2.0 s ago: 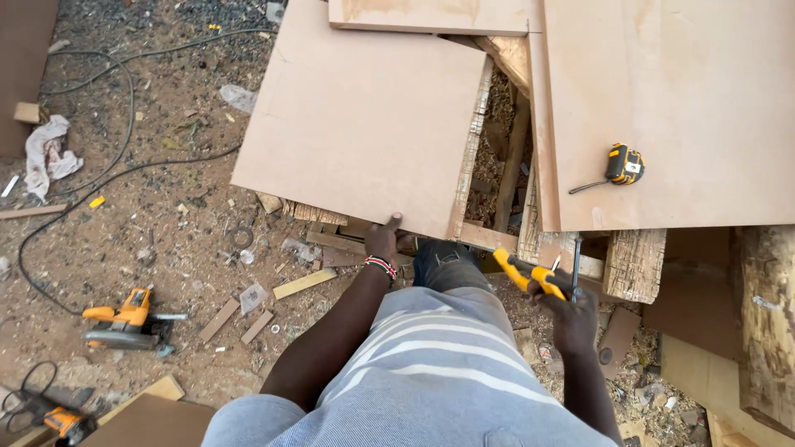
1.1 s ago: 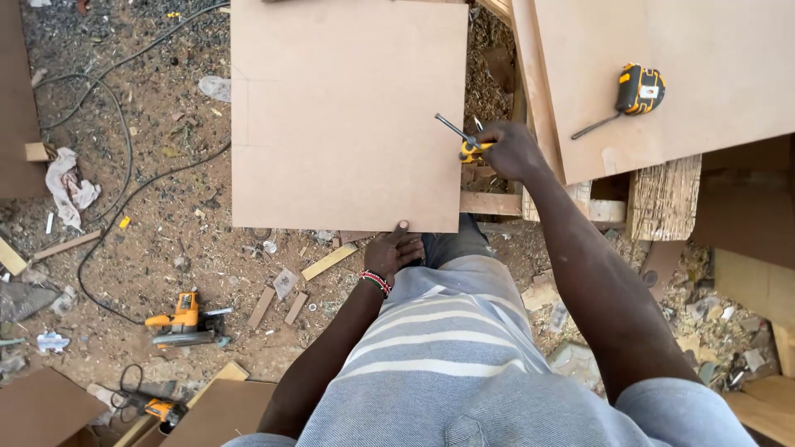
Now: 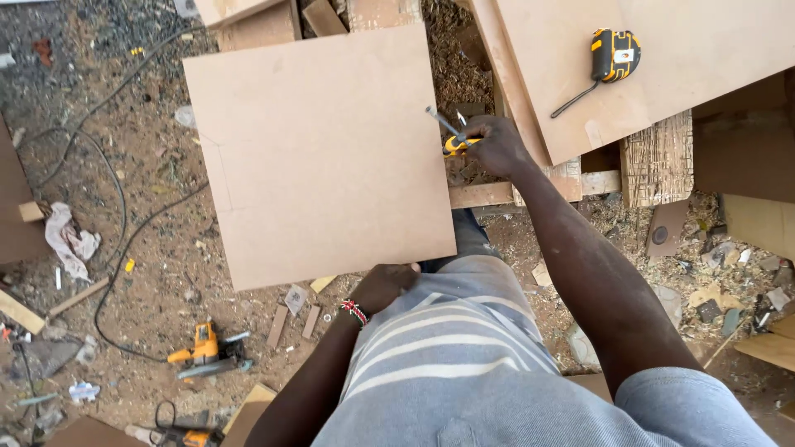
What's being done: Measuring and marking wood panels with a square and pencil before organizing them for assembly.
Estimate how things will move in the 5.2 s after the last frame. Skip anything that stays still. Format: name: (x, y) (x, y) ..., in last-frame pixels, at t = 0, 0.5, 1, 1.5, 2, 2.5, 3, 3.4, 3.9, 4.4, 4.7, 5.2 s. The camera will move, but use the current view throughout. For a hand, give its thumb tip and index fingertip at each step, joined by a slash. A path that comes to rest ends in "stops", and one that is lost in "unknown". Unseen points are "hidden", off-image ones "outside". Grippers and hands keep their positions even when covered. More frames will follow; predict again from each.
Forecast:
yellow C-clamp: (456, 143) (456, 134) (465, 125) (463, 122) (461, 122) (457, 121) (453, 148) (430, 150) stops
pencil: (462, 119) (457, 110) (463, 104) (463, 97) (462, 94) (459, 94) (440, 112) (426, 126) (428, 130) (431, 125) stops
left hand: (408, 262)/(415, 268) (451, 167)/(452, 110) (468, 134)/(461, 73) (463, 124)/(456, 75) (458, 117)/(443, 66) (458, 106)/(433, 62) (474, 154)/(470, 114) (429, 169)/(396, 113) (447, 173)/(410, 127) (470, 176)/(459, 151) (433, 165)/(397, 101) (479, 180)/(489, 155)
right hand: (467, 154)/(453, 138) (465, 148)/(454, 136) (466, 138)/(455, 132) (468, 136)/(453, 127) (469, 133)/(449, 121) (462, 132)/(444, 120) (434, 151)/(424, 144) (440, 160)/(425, 156) (435, 156)/(423, 147) (439, 158)/(433, 152) (441, 157)/(431, 153) (435, 151)/(427, 140)

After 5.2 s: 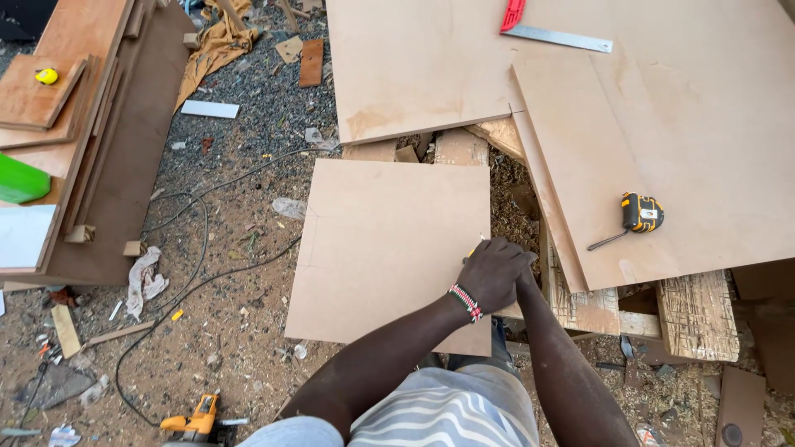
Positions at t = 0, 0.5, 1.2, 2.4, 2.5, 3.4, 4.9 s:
yellow C-clamp: hidden hidden outside outside outside hidden (513, 166)
pencil: (482, 238) hidden hidden hidden hidden hidden (510, 165)
left hand: (518, 277)/(529, 259) (481, 273)/(489, 264) (473, 202)/(496, 221) (526, 257)/(513, 256) (525, 261)/(511, 259) (461, 186)/(436, 163) (476, 174)/(469, 174)
right hand: (482, 260)/(476, 250) (480, 255)/(477, 255) (491, 252)/(486, 257) (503, 285)/(492, 269) (512, 282)/(498, 265) outside (524, 187)/(509, 178)

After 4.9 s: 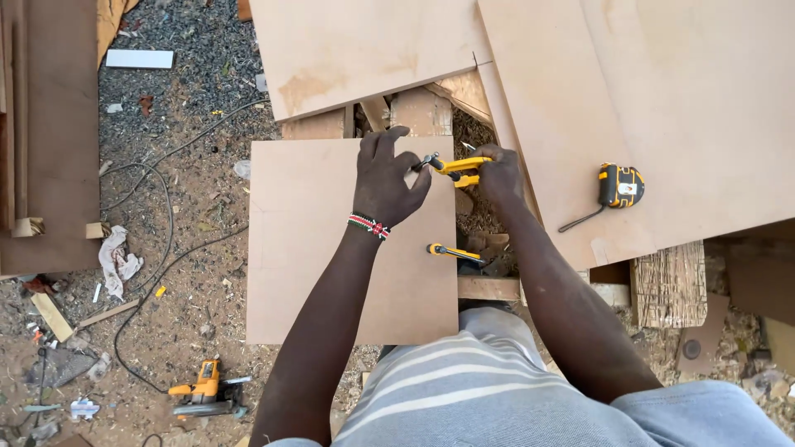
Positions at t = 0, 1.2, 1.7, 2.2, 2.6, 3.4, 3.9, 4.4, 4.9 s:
yellow C-clamp: (462, 169) (470, 170) (484, 172) (483, 173) (483, 169) (457, 173) (477, 173) (454, 179) (451, 179)
pencil: (468, 147) (471, 155) (478, 163) (481, 162) (476, 159) (451, 164) stops
left hand: (425, 169)/(417, 169) (460, 204)/(461, 192) (456, 169)/(425, 168) (497, 185)/(474, 176) (459, 160)/(427, 166) (446, 149)/(410, 139) (487, 173)/(487, 138) (457, 197)/(464, 187) (418, 188)/(423, 170)
right hand: (484, 172)/(467, 162) (481, 182)/(466, 176) (484, 189)/(471, 181) (486, 190)/(474, 180) (482, 185)/(468, 175) (456, 190)/(447, 182) (459, 182)/(454, 185) (452, 188)/(449, 186) (458, 195)/(452, 192)

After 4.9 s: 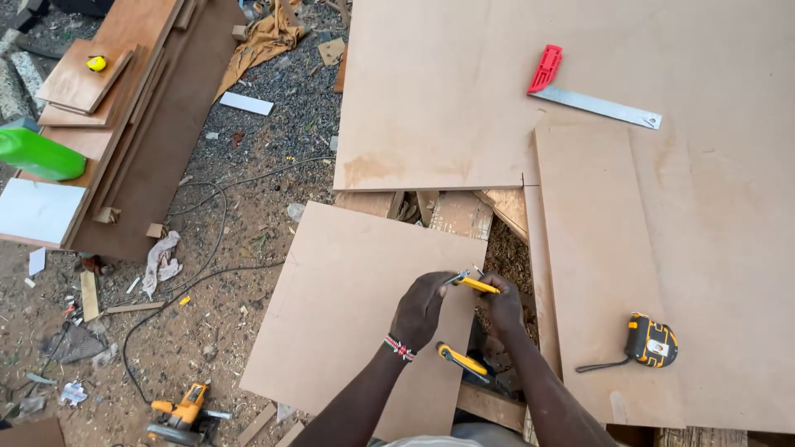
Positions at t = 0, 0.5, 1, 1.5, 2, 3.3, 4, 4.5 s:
yellow C-clamp: (476, 284) (476, 285) (467, 280) (459, 277) (483, 289) stops
pencil: (479, 272) hidden hidden hidden hidden hidden outside hidden
left hand: (441, 286)/(450, 270) (478, 238)/(475, 235) (511, 295)/(490, 289) (487, 320)/(469, 308) (401, 405)/(404, 362) outside outside outside
right hand: (481, 298)/(476, 294) (480, 301)/(475, 296) (484, 295)/(478, 292) (488, 290)/(482, 280) (514, 302)/(513, 280) (466, 399)/(474, 364) outside outside

